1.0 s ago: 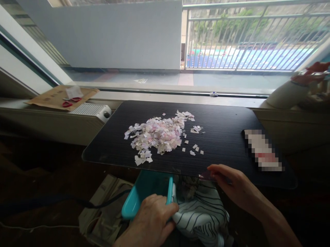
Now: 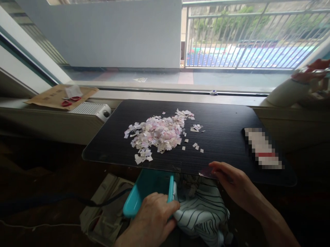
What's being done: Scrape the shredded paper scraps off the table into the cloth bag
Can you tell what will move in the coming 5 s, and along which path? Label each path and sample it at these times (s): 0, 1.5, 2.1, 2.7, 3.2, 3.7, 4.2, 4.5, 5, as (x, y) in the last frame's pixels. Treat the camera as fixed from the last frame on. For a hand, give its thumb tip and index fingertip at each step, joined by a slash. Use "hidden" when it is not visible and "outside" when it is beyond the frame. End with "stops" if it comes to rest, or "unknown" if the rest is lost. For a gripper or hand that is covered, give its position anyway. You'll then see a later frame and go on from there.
teal plastic bin: (149, 189) (151, 190) (151, 189) (152, 190) (150, 191) (148, 190) (148, 190) (148, 190) (142, 191)
translucent pink plastic scraper: (209, 174) (203, 143) (207, 170) (206, 162) (201, 168) (192, 142) (194, 135) (195, 146) (189, 151)
small cluster of paper scraps: (197, 147) (197, 148) (196, 169) (194, 168) hidden hidden hidden hidden hidden
right hand: (217, 172)/(209, 167) (209, 143)/(202, 138) (214, 167)/(206, 162) (212, 163)/(205, 157) (206, 166)/(198, 160) (198, 143)/(191, 138) (197, 135)/(192, 130) (200, 145)/(195, 140) (194, 150)/(186, 145)

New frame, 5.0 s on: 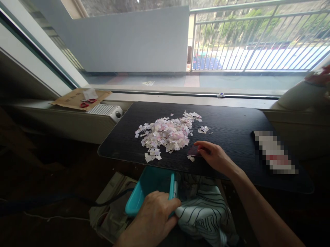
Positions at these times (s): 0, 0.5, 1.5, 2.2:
teal plastic bin: (151, 187) (145, 188) (164, 188) (164, 192)
striped cloth bag: (204, 207) (198, 211) (207, 207) (210, 211)
translucent pink plastic scraper: (196, 152) (197, 163) (208, 154) (214, 142)
left hand: (171, 216)/(177, 213) (176, 204)/(176, 203) (185, 224)/(184, 218) (178, 228)/(182, 226)
right hand: (202, 151)/(194, 146) (202, 164)/(195, 157) (211, 154)/(211, 149) (217, 142)/(217, 139)

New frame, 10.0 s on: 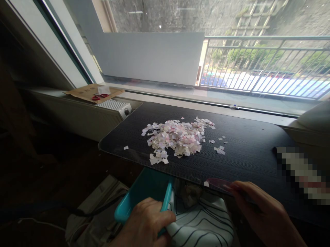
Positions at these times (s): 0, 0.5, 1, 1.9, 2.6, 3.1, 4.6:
teal plastic bin: (145, 193) (147, 193) (123, 195) (70, 198) (94, 200) (92, 211) outside
striped cloth bag: (200, 216) (203, 218) (175, 207) (132, 199) (152, 215) (154, 228) outside
translucent pink plastic scraper: (222, 185) (220, 186) (193, 173) (131, 156) (179, 161) (236, 153) (236, 153)
left hand: (162, 231)/(171, 229) (164, 233)/(173, 234) (139, 234)/(147, 228) (91, 224)/(103, 218) (108, 243)/(124, 234) outside outside
right hand: (235, 196)/(231, 190) (231, 193)/(229, 188) (200, 183)/(198, 175) (134, 154)/(130, 158) (186, 164)/(181, 162) (247, 156)/(245, 146) outside

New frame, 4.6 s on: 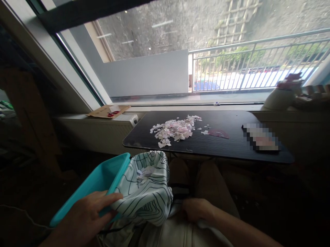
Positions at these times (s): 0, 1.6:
left hand: (114, 209)/(124, 200) (119, 214)/(131, 207)

